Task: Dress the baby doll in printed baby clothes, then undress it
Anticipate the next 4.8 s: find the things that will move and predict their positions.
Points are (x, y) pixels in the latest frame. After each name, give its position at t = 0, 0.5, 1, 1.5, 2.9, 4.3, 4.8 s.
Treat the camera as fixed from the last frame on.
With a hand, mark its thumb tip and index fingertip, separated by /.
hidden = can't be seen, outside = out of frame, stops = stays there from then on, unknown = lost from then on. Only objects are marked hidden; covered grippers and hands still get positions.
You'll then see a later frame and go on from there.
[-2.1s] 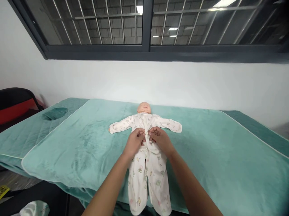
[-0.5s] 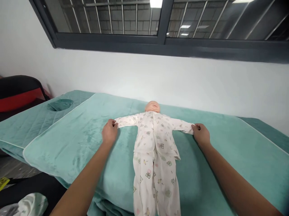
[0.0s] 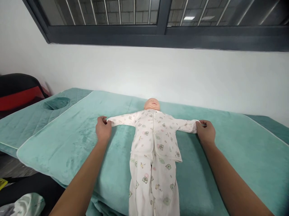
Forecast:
left hand: (109, 121)/(107, 117) (145, 110)/(148, 110) (152, 110)/(153, 112) (152, 110)/(155, 110) (150, 111)/(155, 110) (150, 113)/(154, 110) (147, 111)/(152, 113)
right hand: (198, 122)/(199, 122) (154, 113)/(158, 115) (156, 110)/(155, 113) (153, 112)/(154, 112) (155, 113)/(155, 112) (155, 112)/(156, 112) (155, 111)/(157, 114)

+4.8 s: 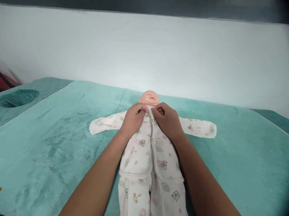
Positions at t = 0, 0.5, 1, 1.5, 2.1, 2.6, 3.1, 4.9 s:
white baby shirt with green and pink print: (151, 142) (151, 141) (151, 141) (151, 141) (151, 142) (151, 141) (151, 142) (158, 155)
left hand: (143, 110)/(150, 112) (153, 110)/(152, 108) (147, 113)/(148, 106) (151, 109)/(150, 113) (152, 109)/(152, 111) (152, 109)/(152, 111) (152, 108)/(151, 114) outside/(108, 211)
right hand: (155, 109)/(156, 114) (156, 110)/(152, 110) (156, 111)/(151, 110) (161, 112)/(156, 113) (156, 111)/(154, 110) (155, 108)/(154, 109) (155, 109)/(154, 110) outside

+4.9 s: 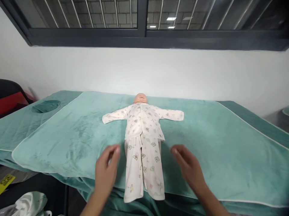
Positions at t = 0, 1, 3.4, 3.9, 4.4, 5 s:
white baby shirt with green and pink print: (143, 120) (146, 106) (146, 106) (146, 106) (146, 111) (146, 109)
white baby clothes with teal print: hidden hidden (207, 122) (194, 131) (189, 122) (189, 122)
left hand: (118, 152)/(121, 146) (133, 106)/(132, 108) (139, 126)/(143, 126) (138, 103)/(141, 102) (142, 97)/(145, 95) (145, 97)/(146, 94)

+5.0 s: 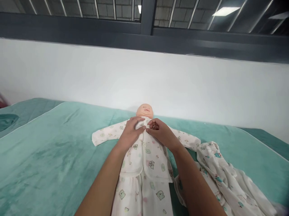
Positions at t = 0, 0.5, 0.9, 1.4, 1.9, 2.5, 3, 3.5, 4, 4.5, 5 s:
white baby shirt with green and pink print: (145, 148) (145, 148) (145, 148) (144, 149) (143, 147) (146, 147) (147, 146) (144, 138) (146, 139) stops
left hand: (144, 126)/(145, 120) (141, 123)/(145, 119) (139, 124)/(146, 120) (140, 127)/(146, 123) (137, 133)/(145, 129) (138, 134)/(147, 129) (136, 142)/(146, 142) (135, 145)/(145, 146) (135, 144)/(145, 146) (135, 145)/(146, 146) (146, 149)/(145, 141)
right hand: (148, 129)/(149, 126) (148, 121)/(150, 123) (148, 122)/(150, 127) (155, 122)/(154, 124) (142, 136)/(146, 136) (149, 133)/(149, 135) (154, 136)/(155, 137) (142, 152)/(147, 153) (149, 154)/(150, 155) (149, 148)/(149, 150) (153, 143)/(154, 146)

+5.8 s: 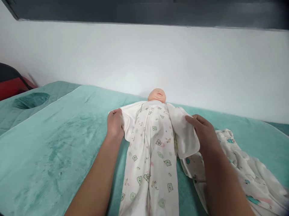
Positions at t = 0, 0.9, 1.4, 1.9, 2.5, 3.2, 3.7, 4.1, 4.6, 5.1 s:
baby doll: (157, 97) (157, 97) (157, 97) (157, 96) (155, 97) (155, 97) (165, 92) (171, 90) (164, 97) (162, 97)
white baby shirt with green and pink print: (178, 127) (185, 131) (185, 131) (181, 122) (134, 117) (132, 122) (134, 120) (135, 121) (133, 122) (131, 122)
white baby clothes with teal print: (239, 174) (249, 189) outside (288, 196) stops
left hand: (122, 110)/(120, 111) (119, 116)/(113, 111) (119, 114)/(115, 105) (139, 109)/(137, 103) (130, 106)/(130, 104) (130, 106)/(130, 106) (126, 103)/(126, 103) (123, 108)/(127, 104) (128, 108)/(131, 106) (126, 109)/(128, 107)
right hand: (187, 118)/(193, 125) (204, 145)/(208, 156) (234, 179)/(232, 170) (143, 109)/(141, 105) (139, 109)/(136, 107) (132, 112)/(133, 111) (140, 104)/(137, 102) (146, 100)/(143, 98) (139, 107)/(137, 105) (146, 106)/(145, 102)

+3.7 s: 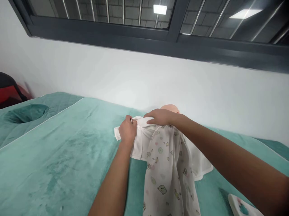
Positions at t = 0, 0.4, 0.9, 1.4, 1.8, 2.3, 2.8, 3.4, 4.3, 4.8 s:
baby doll: (170, 110) (175, 109) (168, 114) (166, 114) (166, 116) (166, 116) (166, 116) (164, 115) (151, 109) (153, 113)
white baby shirt with green and pink print: (142, 139) (144, 140) (142, 141) (140, 142) (139, 142) (189, 148) (191, 150) (194, 152) (192, 151) (197, 155)
left hand: (133, 121)/(133, 119) (129, 125)/(133, 120) (134, 125)/(137, 122) (132, 126)/(133, 123) (134, 126)/(133, 124) (132, 127)/(133, 125) (173, 131)/(175, 127) (183, 137)/(182, 134) (171, 127)/(173, 124) (176, 133)/(176, 129)
right hand: (148, 122)/(143, 120) (154, 119)/(150, 117) (147, 125)/(144, 122) (153, 124)/(150, 119) (176, 127)/(170, 121) (197, 139)/(193, 130) (193, 135)/(190, 132) (195, 135)/(191, 132) (204, 138)/(198, 132) (206, 138)/(203, 129)

